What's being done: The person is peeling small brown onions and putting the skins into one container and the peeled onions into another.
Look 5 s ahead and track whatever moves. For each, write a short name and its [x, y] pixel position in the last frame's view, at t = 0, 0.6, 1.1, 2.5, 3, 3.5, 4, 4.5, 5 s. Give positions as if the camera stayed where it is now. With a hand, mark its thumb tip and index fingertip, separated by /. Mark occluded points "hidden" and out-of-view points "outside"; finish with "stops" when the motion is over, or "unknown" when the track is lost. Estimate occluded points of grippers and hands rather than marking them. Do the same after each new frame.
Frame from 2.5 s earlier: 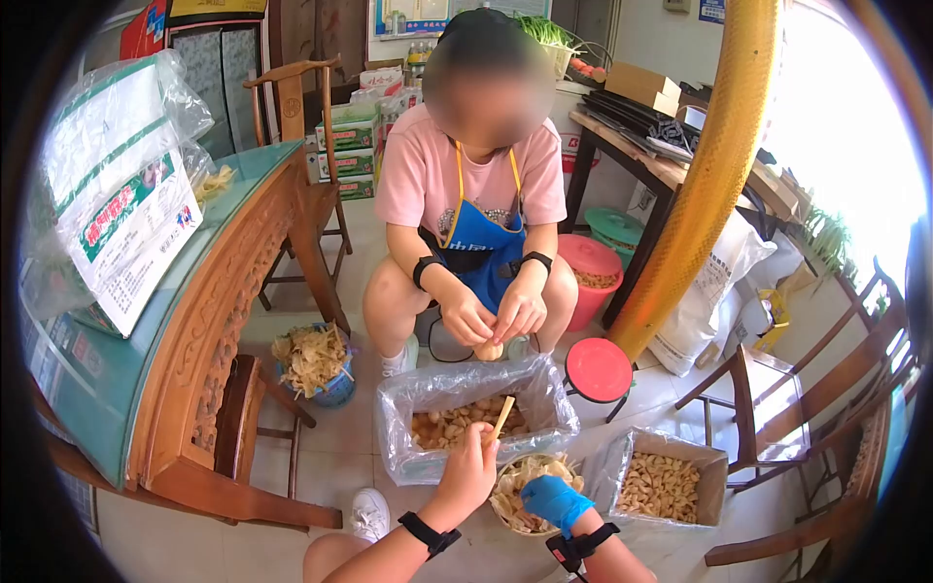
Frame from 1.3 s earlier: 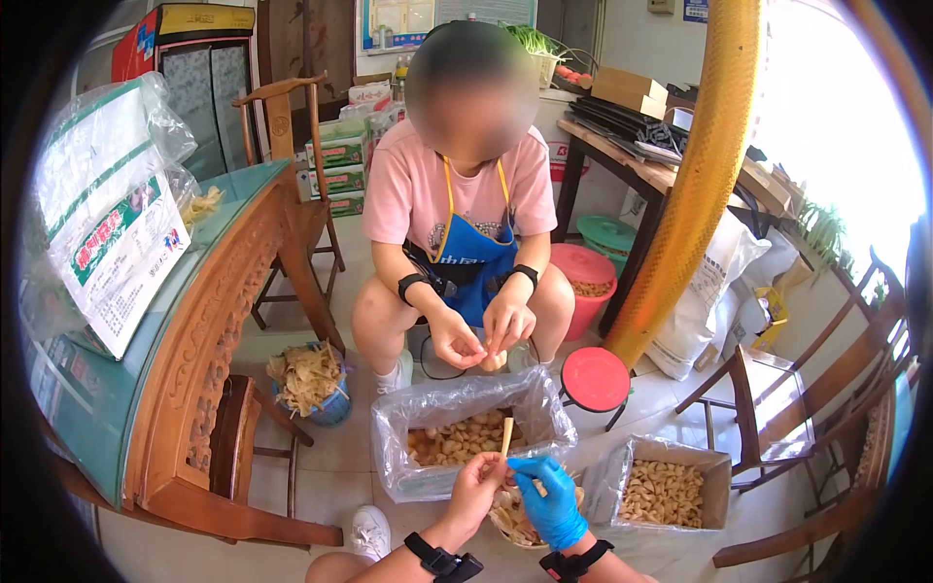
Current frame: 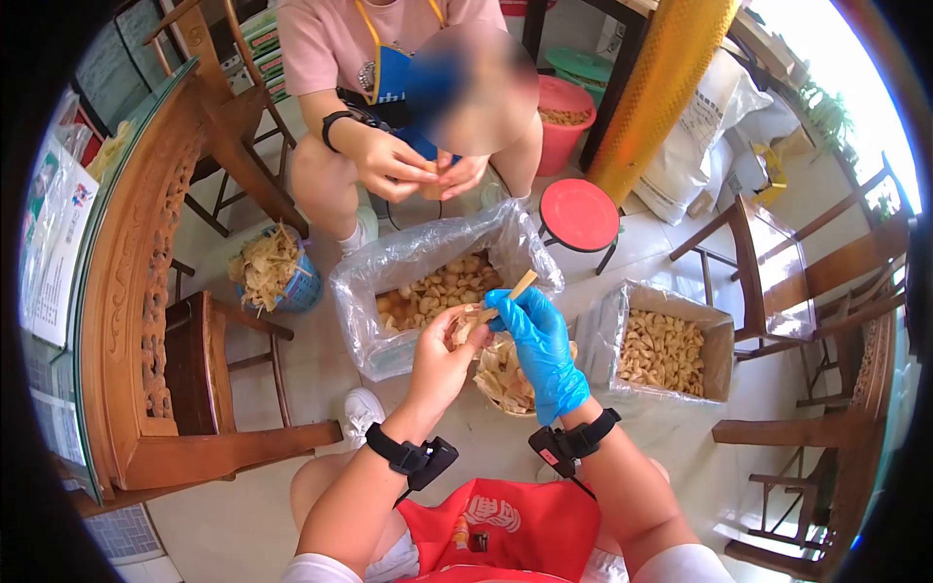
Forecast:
pale stalk remnant of a bulb: [503, 300] [577, 304] hidden hidden hidden hidden hidden hidden hidden
left hand: [489, 331]/[483, 311] [481, 400]/[474, 363] [481, 409]/[478, 373] [378, 401]/[373, 364] [366, 376]/[359, 342] [368, 396]/[364, 361] [386, 409]/[379, 377] [411, 425]/[407, 413] [415, 402]/[417, 390]
right hand: [503, 304]/[495, 297] [577, 319]/[582, 327] [544, 351]/[550, 335] [401, 316]/[404, 308] [397, 304]/[397, 297] [399, 300]/[398, 291] [434, 296]/[443, 292] [451, 260]/[452, 275] [442, 265]/[449, 276]

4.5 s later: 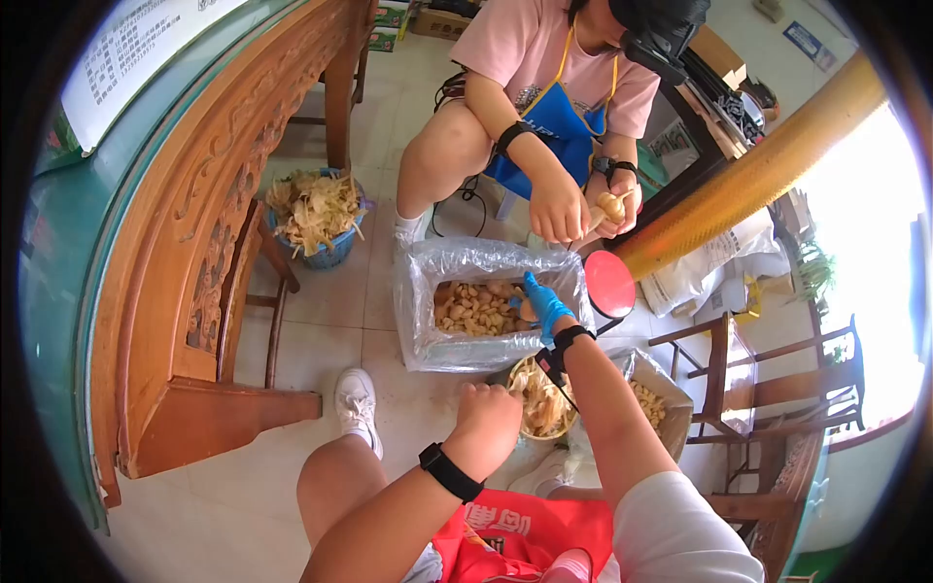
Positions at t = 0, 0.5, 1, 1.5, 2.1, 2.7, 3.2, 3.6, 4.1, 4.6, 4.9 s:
brown bulb with a long stem: [526, 309] [523, 309] [528, 309] [539, 308] [554, 306] [602, 386] [599, 389] [606, 389] [611, 369] [605, 366] [608, 388]
left hand: [508, 421]/[506, 410] [514, 402]/[513, 391] [523, 408]/[525, 401] [526, 405]/[525, 396] [533, 401]/[530, 388] [618, 401]/[608, 368] [603, 382]/[597, 361] [606, 378]/[608, 370] [610, 391]/[606, 353] [607, 383]/[606, 348] [619, 370]/[618, 359]
right hand: [520, 283]/[515, 296] [510, 284]/[511, 295] [515, 282]/[514, 294] [516, 286]/[516, 296] [553, 272]/[548, 284] [614, 376]/[608, 370] [612, 371]/[609, 370] [617, 376]/[612, 376] [638, 358]/[628, 355] [627, 361]/[623, 368] [621, 377]/[618, 377]

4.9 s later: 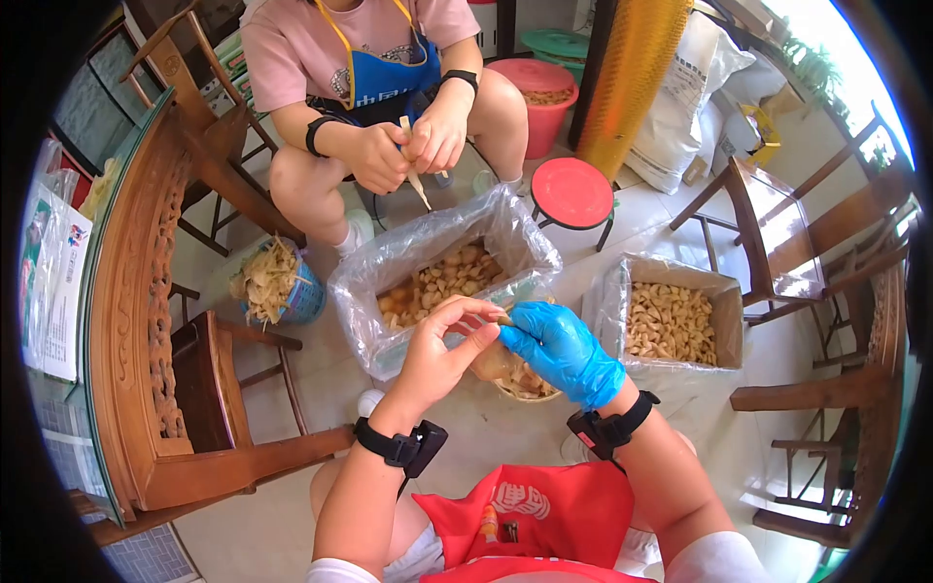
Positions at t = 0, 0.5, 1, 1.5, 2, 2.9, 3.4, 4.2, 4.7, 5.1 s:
brown bulb with a long stem: [491, 357] [498, 367] [502, 346] [489, 335] [445, 300] [483, 327] [505, 322] [507, 336] stops
left hand: [497, 329]/[498, 312] [505, 325]/[500, 328] [484, 310]/[486, 312] [479, 302]/[481, 301] [409, 274]/[418, 272] [507, 335]/[489, 295] [524, 349]/[504, 300] [529, 352]/[509, 319] [519, 357]/[514, 321] [525, 342]/[525, 322]
right hand: [504, 337]/[513, 335] [505, 350]/[509, 348] [505, 313]/[502, 321] [508, 312]/[513, 313] [536, 305]/[536, 307] [504, 326]/[509, 313] [525, 309]/[528, 299] [528, 334]/[520, 318] [523, 345]/[515, 327] [530, 344]/[523, 327]

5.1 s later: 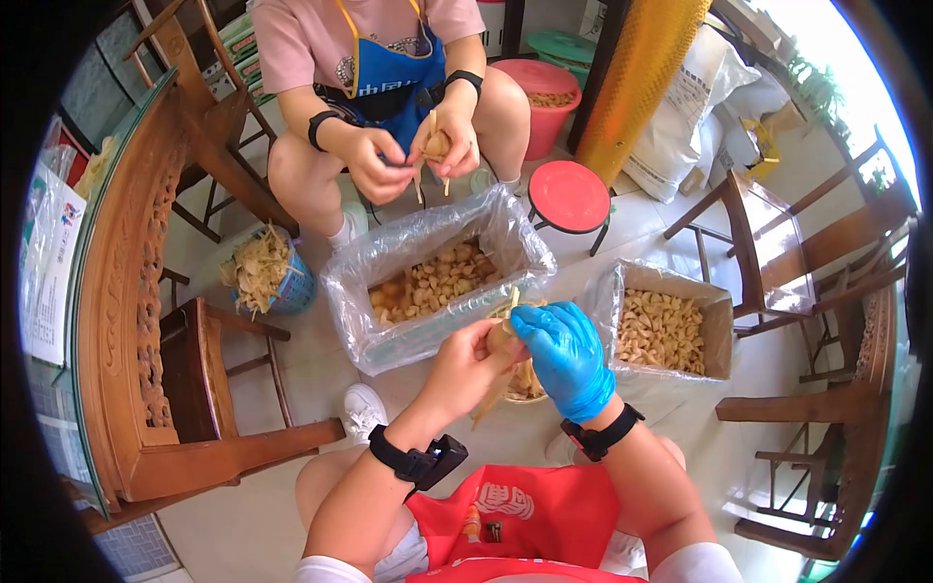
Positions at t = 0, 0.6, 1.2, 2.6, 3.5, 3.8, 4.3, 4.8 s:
brown bulb with a long stem: [504, 340] [504, 329] [497, 339] [499, 338] [487, 296] [485, 317] [489, 326] [487, 335]
left hand: [521, 344]/[521, 324] [526, 357]/[499, 299] [496, 321]/[489, 314] [492, 324]/[490, 319] [442, 291]/[447, 288] [451, 292]/[451, 288] [489, 318]/[478, 306] [496, 339]/[478, 298]
right hand: [526, 346]/[521, 329] [527, 312]/[530, 306] [509, 327]/[513, 324] [508, 314]/[509, 315] [585, 283]/[568, 290] [559, 285]/[559, 283] [493, 328]/[503, 312] [503, 313]/[513, 303]

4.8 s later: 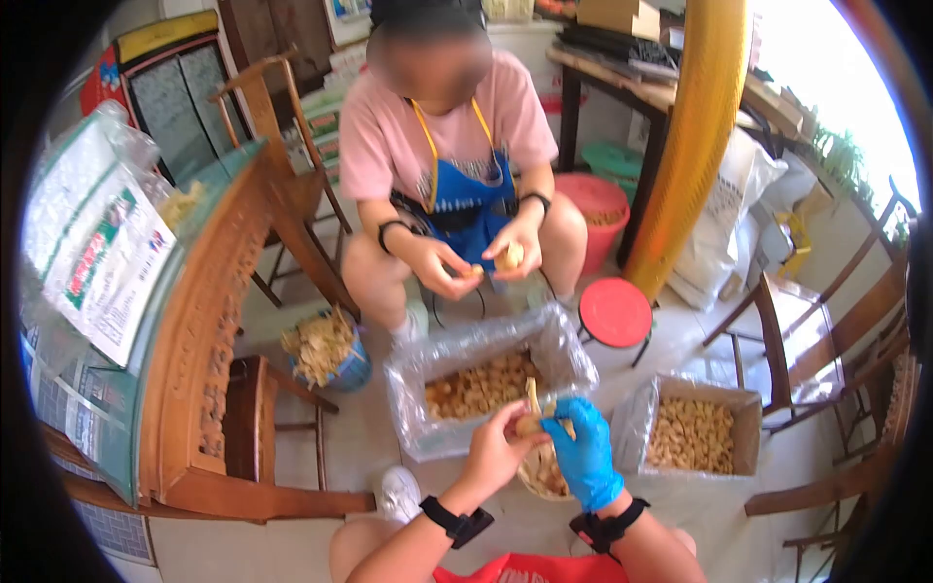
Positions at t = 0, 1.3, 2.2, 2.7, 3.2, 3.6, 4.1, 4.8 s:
brown bulb with a long stem: [529, 426] [537, 420] [530, 423] [536, 428] [466, 395] [494, 411] [518, 429] [510, 414]
left hand: [536, 430]/[524, 393] [551, 432]/[536, 404] [558, 440]/[529, 407] [552, 438]/[531, 416] [479, 389]/[462, 385] [515, 412]/[490, 395] [538, 445]/[521, 410] [536, 423]/[519, 394]
right hand: [545, 408]/[554, 401] [565, 388]/[538, 375] [545, 400]/[527, 421] [550, 411]/[562, 423] [602, 387]/[609, 393] [568, 412]/[581, 407] [522, 422]/[522, 424] [545, 400]/[530, 424]

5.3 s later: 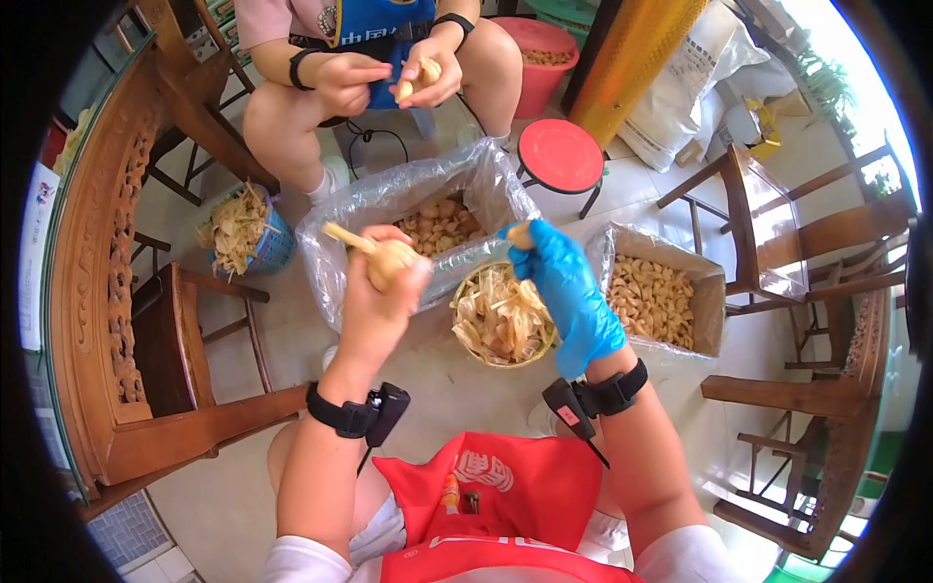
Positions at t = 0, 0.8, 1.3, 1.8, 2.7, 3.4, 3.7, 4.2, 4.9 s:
brown bulb with a long stem: [391, 265] [411, 281] [387, 272] [360, 260] [427, 281] [434, 262] [408, 264] [414, 275] [446, 280]
small tan clove: [519, 235] [460, 275] [497, 258] [437, 220] hidden hidden hidden hidden hidden
small tan clove: hidden hidden hidden hidden hidden [476, 261] [500, 271] [445, 232] hidden
left hand: [422, 256]/[406, 242] [452, 286]/[429, 265] [426, 267]/[401, 252] [399, 246]/[369, 234] [450, 301]/[447, 260] [451, 278]/[446, 240] [419, 270]/[418, 243] [427, 286]/[420, 260] [451, 278]/[454, 267]
right hand: [527, 231]/[502, 248] [464, 284]/[457, 267] [507, 244]/[507, 244] [478, 238]/[479, 224] [451, 289]/[448, 266] [488, 251]/[479, 252] [514, 252]/[505, 256] [462, 254]/[459, 230] [465, 263]/[467, 260]

